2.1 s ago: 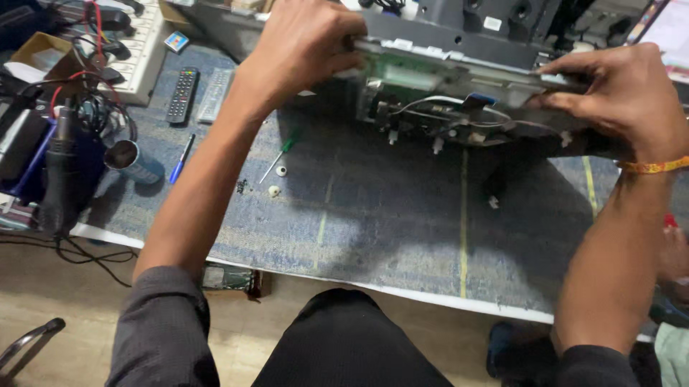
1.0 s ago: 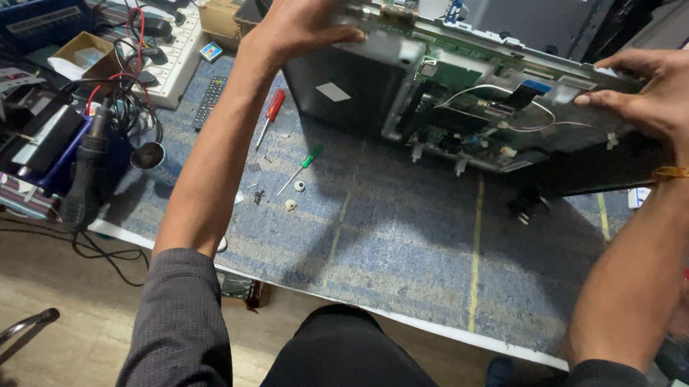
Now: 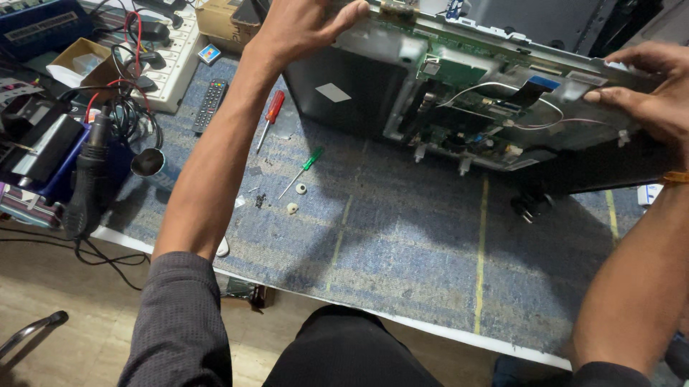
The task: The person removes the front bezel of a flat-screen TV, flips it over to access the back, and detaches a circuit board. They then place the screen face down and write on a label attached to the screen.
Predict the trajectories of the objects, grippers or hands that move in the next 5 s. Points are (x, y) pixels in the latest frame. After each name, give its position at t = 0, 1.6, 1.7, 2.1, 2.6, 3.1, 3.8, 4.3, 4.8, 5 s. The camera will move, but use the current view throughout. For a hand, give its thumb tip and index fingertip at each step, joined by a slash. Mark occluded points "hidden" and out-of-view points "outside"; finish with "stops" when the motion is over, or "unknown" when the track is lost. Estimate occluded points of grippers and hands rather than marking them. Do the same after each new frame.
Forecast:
right hand: (588, 91)/(603, 65) (596, 91)/(610, 71) (596, 89)/(608, 70) (595, 92)/(607, 69) (590, 91)/(602, 73) (567, 93)/(577, 78) (587, 87)/(604, 65) (581, 90)/(596, 67) (585, 85)/(596, 62) (587, 81)/(601, 55)

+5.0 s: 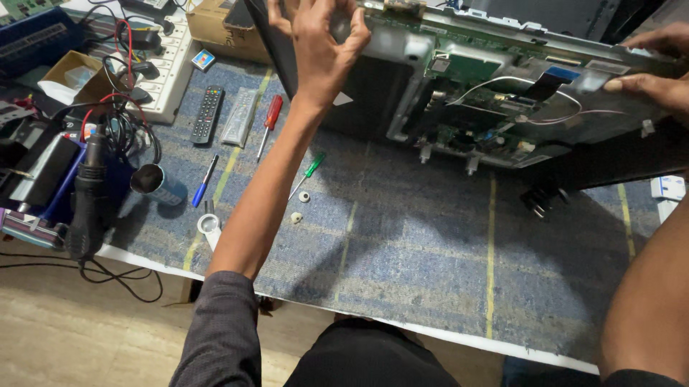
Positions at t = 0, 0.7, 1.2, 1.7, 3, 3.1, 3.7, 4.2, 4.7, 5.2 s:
flat-screen TV: (484, 98) (486, 93) (492, 95) (495, 90) (491, 96) (494, 95) (499, 92) (498, 94) (502, 92) (493, 94)
long green circuit board strip: (506, 40) (506, 37) (511, 43) (518, 44) (529, 31) (530, 28) (531, 27) (523, 27) (526, 26) (519, 32)
left hand: (365, 13)/(355, 9) (360, 13)/(349, 3) (397, 19)/outside (484, 86)/(495, 3) (485, 64)/(495, 7) (486, 64)/(498, 6) (484, 64)/(494, 8) (483, 63)/(494, 6) (484, 64)/(493, 9) (480, 64)/(487, 11)
right hand: (600, 78)/(614, 49) (610, 78)/(626, 50) (606, 85)/(630, 52) (602, 83)/(626, 48) (533, 57)/(550, 51) (533, 58)/(550, 48) (538, 39)/(552, 35) (537, 30)/(548, 28) (546, 34)/(554, 34) (550, 28)/(562, 28)

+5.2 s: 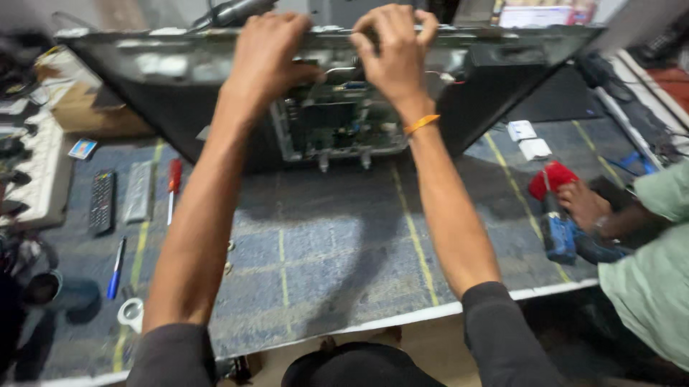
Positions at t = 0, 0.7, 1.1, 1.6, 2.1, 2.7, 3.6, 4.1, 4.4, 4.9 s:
flat-screen TV: (339, 97) (334, 94) (337, 94) (339, 96) (340, 96) (344, 105) (353, 279) (371, 285) (383, 295) (377, 310)
long green circuit board strip: (334, 45) (337, 49) (338, 49) (334, 53) (336, 53) (338, 65) hidden hidden hidden (368, 329)
left hand: (321, 77)/(304, 36) (312, 86)/(298, 37) (310, 88)/(299, 35) (307, 88)/(295, 37) (307, 89)/(296, 39) (311, 100)/(299, 51) (325, 309)/(331, 300) (320, 325)/(324, 313) (297, 370)/(279, 364) (252, 359)/(264, 344)
right hand: (352, 36)/(360, 34) (519, 38)/(521, 38) (512, 45)/(509, 41) (501, 43)/(505, 45) (510, 42)/(510, 49) (550, 92)/(557, 83) (468, 305)/(421, 284) (417, 323)/(416, 319) (414, 326)/(413, 314) (422, 324)/(421, 318)

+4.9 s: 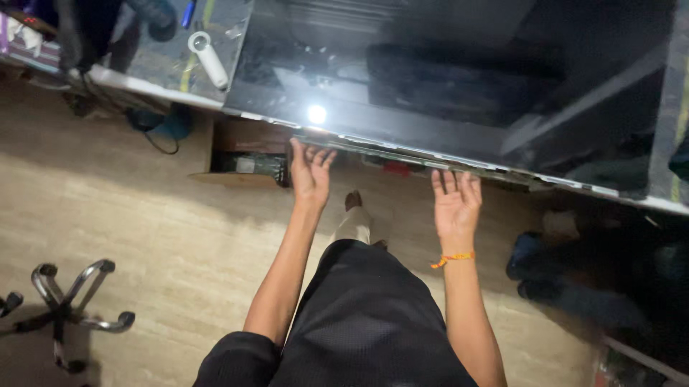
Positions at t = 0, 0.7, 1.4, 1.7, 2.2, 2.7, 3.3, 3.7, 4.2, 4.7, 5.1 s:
long green circuit board strip: (409, 159) (407, 165) (407, 163) (406, 165) (407, 166) (406, 166) (404, 167) (417, 165) (424, 157) (427, 160) (414, 165)
left hand: (294, 139)/(308, 136) (287, 136)/(301, 127) (286, 140)/(304, 137) (289, 136)/(302, 134) (287, 133)/(302, 129) (283, 132)/(299, 128) (285, 131)/(298, 128) (301, 135)/(308, 131) (303, 129)/(314, 125) (299, 128)/(319, 125) (295, 133)/(307, 133)
right hand: (467, 175)/(468, 171) (534, 192)/(527, 179) (545, 203)/(528, 183) (541, 202)/(526, 185) (542, 196)/(526, 181) (538, 198)/(523, 182) (530, 196)/(522, 183) (542, 191)/(532, 180) (545, 183)/(538, 177) (558, 189)/(541, 178) (547, 193)/(534, 183)

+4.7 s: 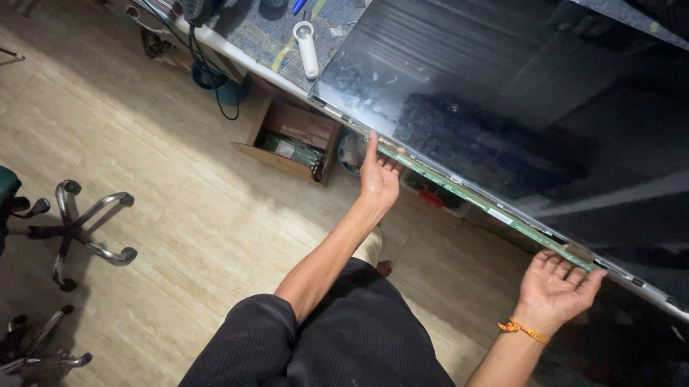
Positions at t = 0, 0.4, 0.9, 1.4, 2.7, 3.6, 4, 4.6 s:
long green circuit board strip: (482, 204) (468, 205) (453, 205) (466, 206) (508, 221) (471, 197) stops
left hand: (370, 137)/(386, 139) (363, 140)/(373, 143) (346, 132)/(360, 134) (360, 139)/(370, 138) (381, 140)/(393, 141) (394, 150)/(407, 149) (409, 147)/(406, 146) (390, 153)/(399, 156)
right hand: (606, 274)/(590, 257) (594, 274)/(583, 260) (590, 284)/(589, 277) (582, 263)/(577, 255) (330, 115)/(319, 91) (334, 119)/(321, 94) (334, 109)/(323, 90) (355, 96)/(354, 82)

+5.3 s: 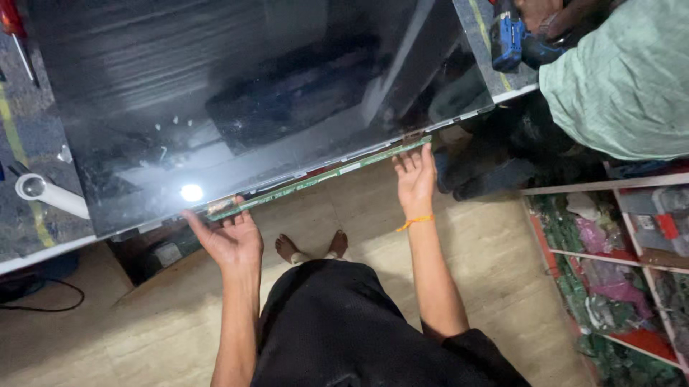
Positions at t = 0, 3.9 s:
long green circuit board strip: (323, 176) outside
left hand: (182, 214)/(207, 197) (194, 129)/(220, 102)
right hand: (429, 146)/(423, 141) outside

